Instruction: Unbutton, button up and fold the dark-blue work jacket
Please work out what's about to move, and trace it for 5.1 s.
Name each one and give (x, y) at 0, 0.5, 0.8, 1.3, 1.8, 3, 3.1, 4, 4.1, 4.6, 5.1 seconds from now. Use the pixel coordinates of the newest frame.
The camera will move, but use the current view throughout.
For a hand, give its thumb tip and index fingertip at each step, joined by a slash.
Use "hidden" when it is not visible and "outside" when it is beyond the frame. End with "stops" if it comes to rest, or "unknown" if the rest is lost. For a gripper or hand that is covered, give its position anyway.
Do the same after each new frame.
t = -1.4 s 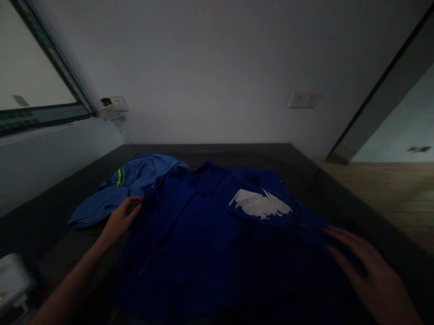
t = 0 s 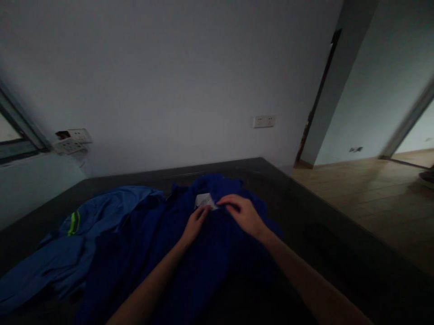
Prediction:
dark-blue work jacket: (190, 248) (193, 248) (194, 247) (191, 248) (189, 246) (187, 243) (190, 241) (189, 230) (190, 233) (204, 238) (214, 240)
left hand: (207, 208)/(213, 208) (207, 219)/(209, 211) (191, 223)/(193, 223) (206, 226)/(206, 221) (208, 223)/(207, 219) (104, 263)/(98, 265) (112, 263)/(103, 265) (100, 238)/(97, 236) (96, 236)/(92, 234) (136, 207)/(139, 200) outside
right hand: (230, 208)/(219, 207) (221, 236)/(213, 235) (252, 203)/(253, 198) (257, 185)/(254, 176) (280, 153)/(273, 148) (233, 299)/(226, 257) (230, 288)/(224, 255) (252, 224)/(243, 224) (269, 228)/(260, 227) (301, 291)/(285, 275) (297, 259)/(286, 253)

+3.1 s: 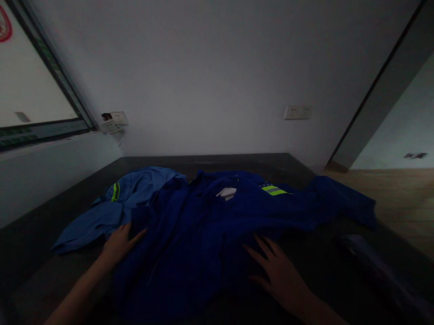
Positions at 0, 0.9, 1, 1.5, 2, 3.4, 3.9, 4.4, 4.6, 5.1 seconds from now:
dark-blue work jacket: (210, 226) (212, 215) (213, 218) (228, 225) (239, 230) (253, 221) (248, 226) (237, 232) (233, 237) (242, 243)
left hand: (144, 230)/(137, 231) (136, 208)/(133, 206) (133, 206)/(130, 203) (167, 186)/(169, 180) outside unknown
right hand: (249, 277)/(243, 245) (279, 221)/(268, 219) (301, 229)/(287, 226) (330, 300)/(310, 280) (333, 268)/(317, 257) (263, 226)/(258, 223) (252, 237)/(246, 231) (236, 260)/(229, 244) (256, 256)/(248, 238) outside

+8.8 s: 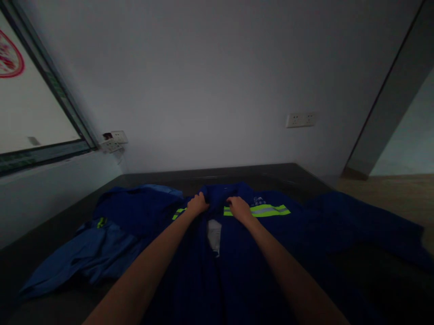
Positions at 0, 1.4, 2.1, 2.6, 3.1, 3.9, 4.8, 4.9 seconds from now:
dark-blue work jacket: (227, 251) (233, 260) (230, 260) (225, 262) (227, 264) (226, 264) (225, 254) (224, 255)
left hand: (210, 205)/(202, 197) (215, 184)/(218, 186) (219, 283)/(212, 287) (225, 323)/(220, 322) outside (205, 239)/(208, 239) (177, 198)/(176, 198) (179, 197)/(180, 193)
right hand: (231, 204)/(225, 203) (247, 191)/(242, 187) (231, 207)/(227, 202) (229, 209)/(227, 207) (229, 204)/(227, 202) (229, 207)/(226, 201) (267, 194)/(268, 194) (267, 195)/(267, 194)

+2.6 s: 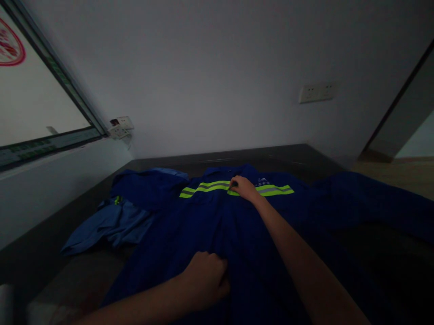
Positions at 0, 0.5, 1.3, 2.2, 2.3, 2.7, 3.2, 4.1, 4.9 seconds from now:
dark-blue work jacket: (227, 235) (228, 236) (229, 237) (228, 228) (227, 228) (227, 225) (226, 226) (226, 231) (210, 221)
left hand: (224, 280)/(220, 280) (232, 302)/(227, 306) (207, 214)/(211, 214) (182, 179)/(182, 179) (185, 178)/(186, 175) (221, 179)/(225, 174) (220, 189)/(227, 184) (190, 178)/(192, 170) unknown
right hand: (232, 189)/(230, 187) (232, 184)/(230, 183) (232, 187)/(229, 182) (272, 175)/(273, 175) (271, 176)/(272, 175) (240, 176)/(235, 176) (236, 183)/(234, 182) (226, 180)/(224, 179) (208, 198)/(210, 186)

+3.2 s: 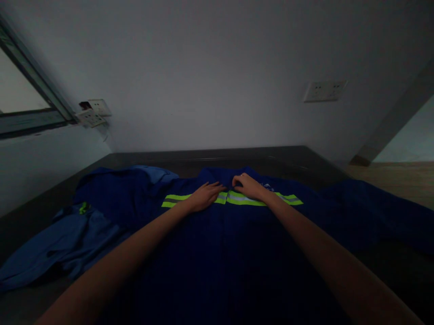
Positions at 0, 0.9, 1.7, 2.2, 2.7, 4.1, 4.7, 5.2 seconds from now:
dark-blue work jacket: (225, 242) (225, 250) (205, 236) (196, 245) (197, 248) (205, 252) (223, 273) (230, 266)
left hand: (218, 195)/(226, 189) (182, 183)/(185, 172) unknown
right hand: (236, 188)/(233, 187) (226, 186)/(223, 184) (203, 206)/(206, 191) (205, 206)/(208, 192) (205, 206)/(208, 194) (204, 206)/(207, 195) (243, 247)/(239, 225) (433, 220)/(422, 219)

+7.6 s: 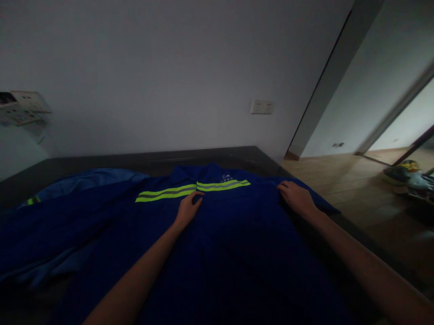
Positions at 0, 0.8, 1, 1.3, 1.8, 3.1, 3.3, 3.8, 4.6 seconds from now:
dark-blue work jacket: (203, 233) (202, 263) (202, 269) (203, 273) (204, 289) (202, 276) (201, 263) (198, 266) (196, 254)
left hand: (200, 199)/(203, 195) (198, 281)/(204, 279) outside outside outside outside outside (194, 235)/(199, 230) (189, 234)/(191, 217)
right hand: (280, 191)/(276, 190) outside outside outside outside outside/(220, 305) outside/(220, 289) (213, 243)/(211, 240) (199, 213)/(200, 213)

